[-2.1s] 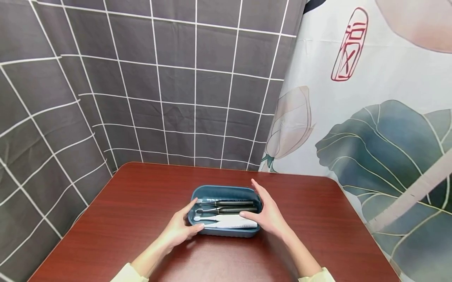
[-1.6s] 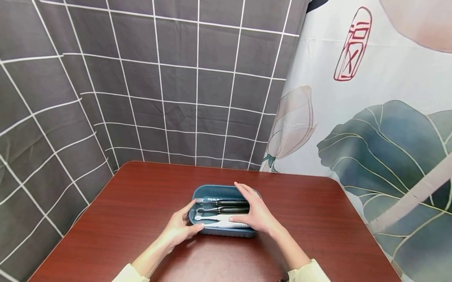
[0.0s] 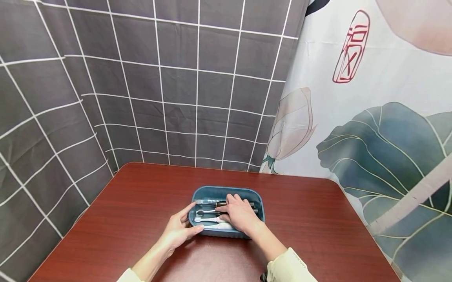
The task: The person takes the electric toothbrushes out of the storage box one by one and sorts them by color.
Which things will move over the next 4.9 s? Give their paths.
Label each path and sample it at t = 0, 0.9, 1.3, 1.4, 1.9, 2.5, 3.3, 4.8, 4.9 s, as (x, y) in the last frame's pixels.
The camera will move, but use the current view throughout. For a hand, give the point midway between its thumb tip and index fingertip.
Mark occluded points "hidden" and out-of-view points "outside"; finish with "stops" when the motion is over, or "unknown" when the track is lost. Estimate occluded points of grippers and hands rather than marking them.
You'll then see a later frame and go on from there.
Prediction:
black electric toothbrush with round dark head: (225, 212) (229, 206) (236, 197) (239, 191) (254, 183) (282, 174) (281, 176) (273, 174) (273, 174)
right hand: (219, 215) (224, 209) (231, 196) (237, 188) (257, 176) (288, 168) (286, 171) (277, 170) (277, 170)

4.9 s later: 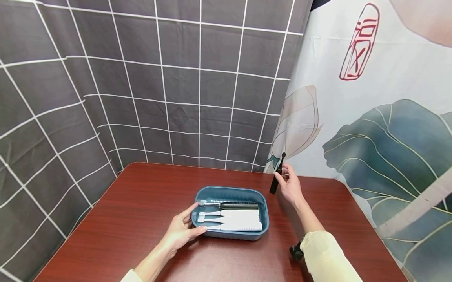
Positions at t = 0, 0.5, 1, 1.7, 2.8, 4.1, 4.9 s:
black electric toothbrush with white bristles: (232, 205) (232, 205) (232, 205) (232, 205) (232, 205) (229, 207) (230, 196)
right hand: (281, 170) (287, 172) (272, 179) (237, 190) (227, 206) (225, 209) (230, 198)

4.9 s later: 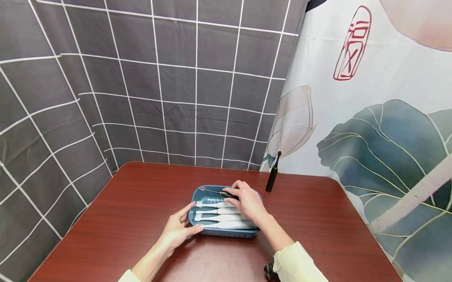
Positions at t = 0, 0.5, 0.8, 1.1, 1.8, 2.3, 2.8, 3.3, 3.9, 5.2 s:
black electric toothbrush with white bristles: (227, 194) (250, 177) (269, 176) (279, 176) (287, 177) (288, 177) (288, 177) (286, 177) stops
right hand: (226, 197) (249, 180) (269, 175) (280, 173) (289, 173) (290, 173) (293, 174) (291, 174) stops

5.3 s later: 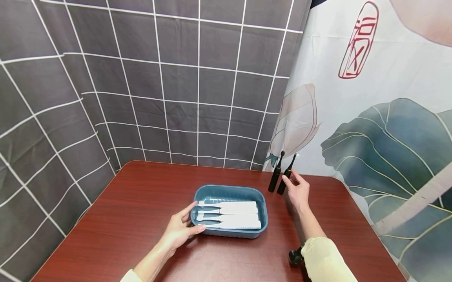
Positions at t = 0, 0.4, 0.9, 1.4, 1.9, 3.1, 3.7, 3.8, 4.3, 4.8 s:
right hand: (292, 173) (293, 173) (294, 174) (273, 177) (250, 183) (223, 200) (222, 204) (221, 205) stops

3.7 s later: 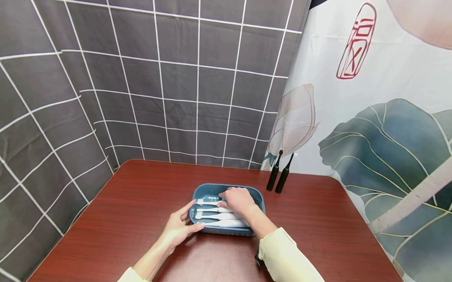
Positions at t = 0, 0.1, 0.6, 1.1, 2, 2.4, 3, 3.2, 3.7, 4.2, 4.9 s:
white electric toothbrush: (226, 204) (226, 204) (227, 203) (228, 203) (233, 189) (234, 188) (237, 184) (238, 183) (247, 180) (261, 179) (285, 180)
right hand: (220, 203) (220, 203) (220, 208) (222, 206) (229, 189) (231, 187) (233, 183) (235, 181) (246, 178) (262, 175) (289, 173)

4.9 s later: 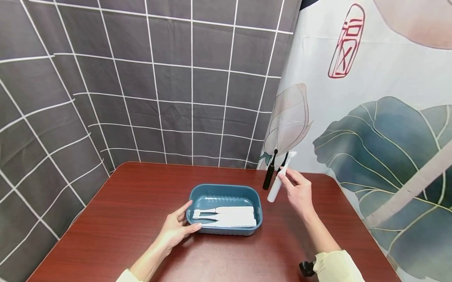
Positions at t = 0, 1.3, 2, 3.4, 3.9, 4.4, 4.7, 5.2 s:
white electric toothbrush: (280, 179) (286, 192) stops
right hand: (283, 172) (289, 186) (287, 189) (297, 191) (264, 200) (237, 194) (229, 197) (224, 199)

